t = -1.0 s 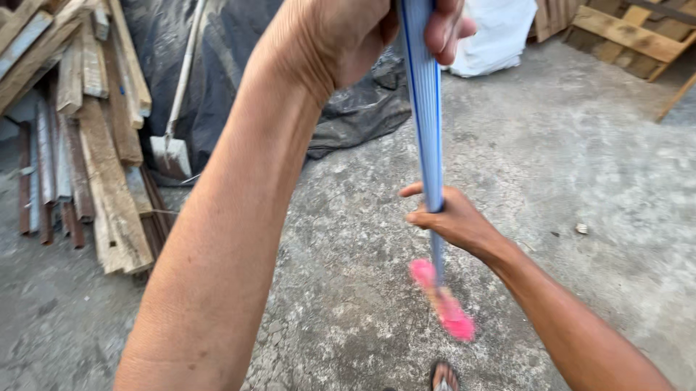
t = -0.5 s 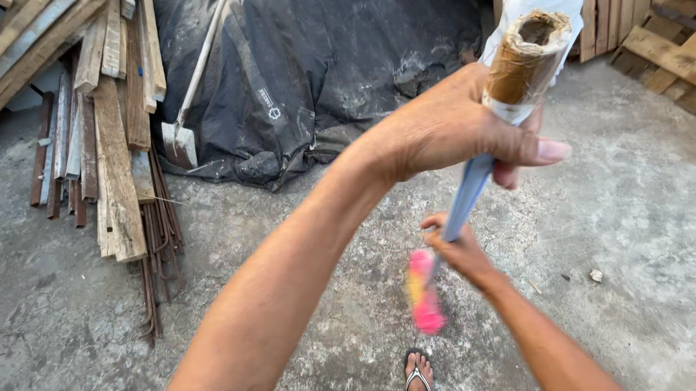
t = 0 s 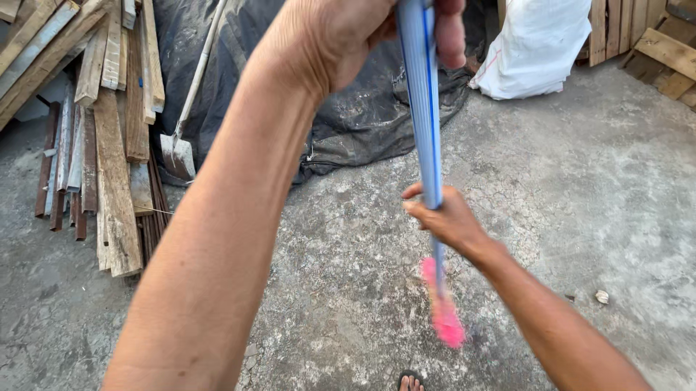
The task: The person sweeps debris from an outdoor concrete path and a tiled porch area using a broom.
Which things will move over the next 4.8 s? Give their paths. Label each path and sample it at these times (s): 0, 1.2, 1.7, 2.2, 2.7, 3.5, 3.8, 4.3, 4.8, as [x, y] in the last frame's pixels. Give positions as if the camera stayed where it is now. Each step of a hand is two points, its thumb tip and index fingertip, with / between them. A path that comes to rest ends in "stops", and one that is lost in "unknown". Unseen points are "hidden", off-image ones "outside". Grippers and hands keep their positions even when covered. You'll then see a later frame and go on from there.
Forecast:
blue-handled broom with pink bristles: [433, 195] [432, 112] [459, 84] [416, 42] [500, 43] [590, 18] outside [632, 26] [582, 9]
left hand: outside/[462, 22] outside outside outside outside outside outside outside outside
right hand: [409, 210]/[408, 206] [404, 136]/[404, 131] [455, 122]/[453, 121] [404, 82]/[404, 79] [496, 90]/[494, 87] [559, 70]/[556, 69] [547, 40]/[545, 39] [600, 77]/[598, 76] [543, 50]/[544, 49]

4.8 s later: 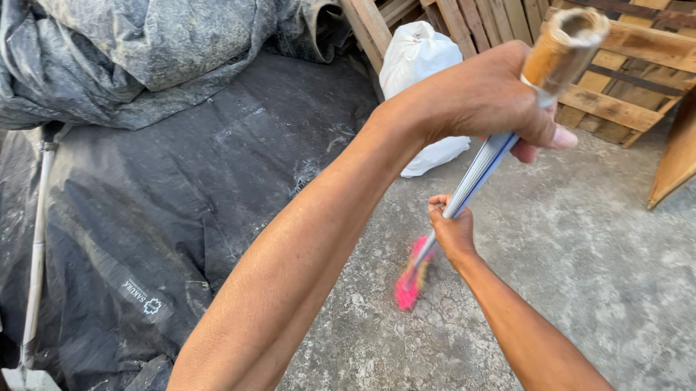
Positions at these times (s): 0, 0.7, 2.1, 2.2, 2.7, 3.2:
blue-handled broom with pink bristles: [455, 206] [432, 149] [356, 87] [352, 79] [380, 97] [464, 204]
left hand: [570, 147]/[548, 134] [441, 7]/[429, 30] outside outside [388, 19]/[399, 20] [536, 86]/[543, 106]
right hand: [430, 209]/[430, 205] [427, 166]/[434, 158] [373, 108]/[377, 102] [370, 108]/[376, 102] [389, 118]/[395, 113] [458, 225]/[462, 211]

